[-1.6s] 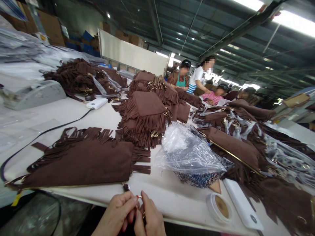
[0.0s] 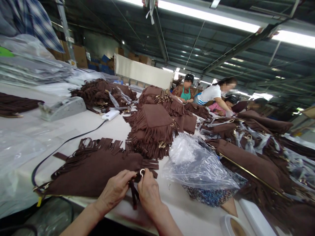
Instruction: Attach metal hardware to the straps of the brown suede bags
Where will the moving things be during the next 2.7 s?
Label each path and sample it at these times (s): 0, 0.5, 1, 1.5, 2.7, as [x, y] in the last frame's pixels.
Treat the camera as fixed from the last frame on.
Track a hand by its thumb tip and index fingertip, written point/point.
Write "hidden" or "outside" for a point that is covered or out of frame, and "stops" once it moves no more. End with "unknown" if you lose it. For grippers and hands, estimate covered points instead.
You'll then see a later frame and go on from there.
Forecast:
gold ring clasp with brown strap: [142, 174] [137, 168] [134, 170] [135, 172] [136, 174]
left hand: [126, 181]/[137, 177] [127, 175]/[133, 172] [126, 174]/[133, 171] [130, 174]/[132, 174] [130, 178]/[132, 176]
right hand: [144, 180]/[142, 171] [138, 175]/[138, 164] [134, 176]/[134, 169] [134, 176]/[132, 175] [135, 177]/[135, 173]

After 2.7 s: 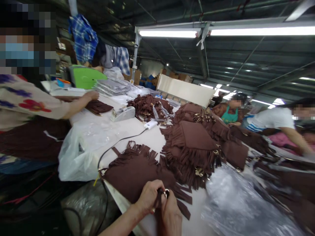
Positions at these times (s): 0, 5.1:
brown suede fringed bag with gold zipper: [137, 174] [177, 148]
left hand: [161, 196]/[163, 196] outside/[182, 231]
right hand: [165, 198]/[165, 193] outside

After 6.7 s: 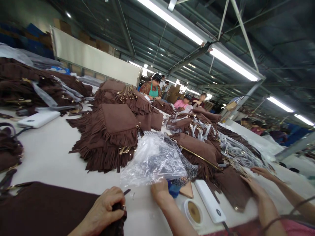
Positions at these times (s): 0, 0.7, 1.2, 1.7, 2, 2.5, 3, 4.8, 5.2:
dark brown suede fringed bag: [54, 211] [29, 232] outside outside outside outside outside [60, 226] [39, 230]
gold ring clasp with brown strap: [149, 186] [135, 189] [131, 210] [127, 206] [127, 206] [129, 205] [125, 209] hidden hidden
left hand: [119, 212]/[120, 212] [120, 213]/[122, 212] [125, 198]/[122, 209] [125, 197]/[121, 208] [125, 198]/[122, 208] [122, 207]/[122, 212] [120, 207]/[120, 212] [47, 179]/[47, 179] [43, 179]/[51, 182]
right hand: [152, 182]/[151, 184] [139, 194]/[137, 191] [134, 209]/[130, 215] [129, 212]/[126, 199] [131, 211]/[127, 204] [133, 211]/[128, 209] [127, 215]/[122, 214] unknown

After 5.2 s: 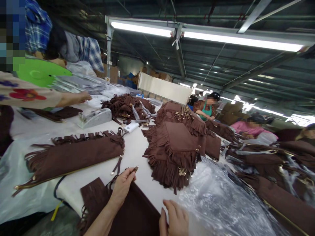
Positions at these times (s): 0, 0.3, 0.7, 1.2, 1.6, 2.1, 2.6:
left hand: [135, 172]/[136, 176] [134, 172]/[137, 170] [134, 174]/[138, 168] [135, 175]/[139, 170] [134, 172]/[138, 174] [134, 172]/[138, 175] [136, 173]/[140, 176]
right hand: [165, 209]/[162, 203] [143, 174]/[140, 174] [141, 169]/[136, 173] unknown

